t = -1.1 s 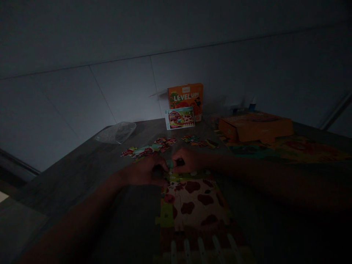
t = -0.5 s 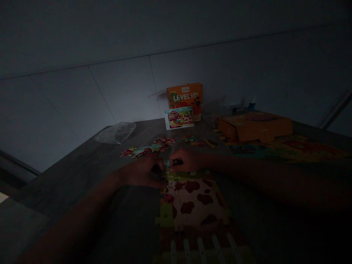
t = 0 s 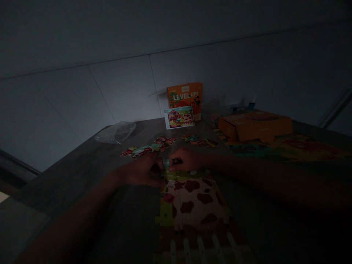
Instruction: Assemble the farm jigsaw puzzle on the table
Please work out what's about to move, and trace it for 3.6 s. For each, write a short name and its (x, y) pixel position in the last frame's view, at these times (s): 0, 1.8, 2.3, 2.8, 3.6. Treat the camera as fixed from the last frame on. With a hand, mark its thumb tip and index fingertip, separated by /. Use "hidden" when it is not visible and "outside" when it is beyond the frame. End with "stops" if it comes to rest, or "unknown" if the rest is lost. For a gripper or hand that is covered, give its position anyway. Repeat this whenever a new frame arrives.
blue and green puzzle piece: (171, 166) (184, 162) stops
right hand: (170, 171)/(173, 169) (348, 235)/(302, 209) (332, 226)/(297, 207) (224, 147)/(223, 145) (200, 146)/(198, 141)

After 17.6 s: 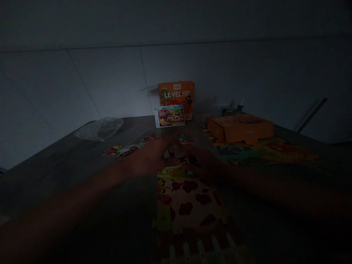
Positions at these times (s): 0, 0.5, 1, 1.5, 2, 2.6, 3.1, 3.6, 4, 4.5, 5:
assembled cow puzzle section: (194, 214) (194, 214) (194, 214) (194, 214) (194, 214) (194, 214) (194, 214) (194, 214) (194, 214) (191, 208) (186, 176)
brown and green puzzle piece: (178, 156) (176, 177) (176, 176) (172, 175) (171, 174) (146, 195) (150, 197) (151, 197) (148, 214) (152, 172) (149, 178)
left hand: (180, 159)/(182, 151) (171, 187)/(176, 176) (172, 192)/(176, 171) (167, 187)/(169, 174) (167, 187)/(167, 174) (150, 183)/(153, 188) (141, 213)/(149, 191) (143, 213)/(149, 191) (148, 203)/(152, 200) (147, 166)/(152, 168) (146, 172)/(158, 170)
right hand: (184, 166)/(176, 150) (180, 190)/(173, 164) (182, 192)/(170, 162) (179, 187)/(171, 166) (180, 186)/(176, 172) (180, 184)/(179, 180) (179, 182)/(179, 180) (180, 181)/(178, 180) (183, 206)/(178, 197) (190, 240)/(162, 239) (191, 213)/(169, 191)

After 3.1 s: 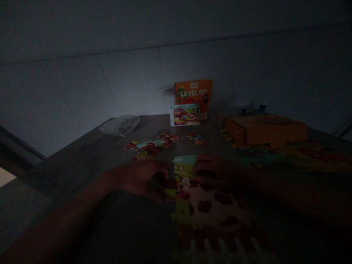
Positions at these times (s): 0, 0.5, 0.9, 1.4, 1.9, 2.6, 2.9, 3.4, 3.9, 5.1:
assembled cow puzzle section: (213, 210) (213, 210) (213, 210) (211, 207) (204, 174) stops
brown and green puzzle piece: (168, 191) (169, 191) (169, 207) (170, 168) (168, 173) (161, 197) (165, 199) (165, 203) (164, 203) (169, 201)
left hand: (160, 205)/(167, 185) (163, 205)/(168, 185) (168, 196)/(171, 194) (165, 161)/(170, 164) (165, 167)/(176, 166) (158, 214)/(169, 186) (160, 221)/(164, 195) (163, 223)/(164, 200) (158, 222)/(165, 203) (170, 221)/(167, 199)
right hand: (198, 180)/(196, 178) (198, 179)/(195, 178) (202, 203)/(196, 194) (211, 238)/(183, 231) (211, 211)/(187, 187) (218, 218)/(190, 195) (217, 221)/(191, 196) (215, 219)/(191, 196) (216, 220)/(191, 196) (216, 224)/(190, 196)

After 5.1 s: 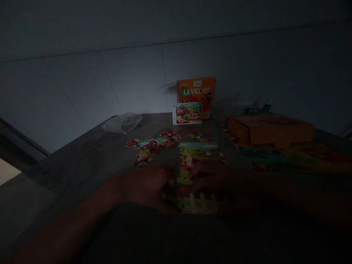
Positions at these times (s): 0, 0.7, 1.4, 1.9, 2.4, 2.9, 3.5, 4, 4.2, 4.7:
assembled cow puzzle section: (208, 175) (208, 175) (207, 175) (210, 183) (212, 182) (210, 181) (211, 184) (212, 187) stops
brown and green puzzle piece: (171, 199) (169, 202) (169, 202) (174, 211) (175, 209) (174, 209) (172, 215) (175, 219) stops
left hand: (172, 218)/(169, 197) (177, 217)/(179, 194) (180, 220)/(180, 201) (180, 217)/(186, 206) (179, 234)/(179, 208) (176, 235)/(177, 202) (184, 240)/(182, 210) (188, 209)/(167, 203) (172, 145)/(164, 162) (145, 160)/(140, 154)
right hand: (219, 222)/(192, 194) (215, 219)/(189, 192) (207, 199)/(196, 190) (212, 152)/(209, 146) (211, 154)/(207, 145) (211, 153)/(207, 146) (209, 151)/(207, 146) stops

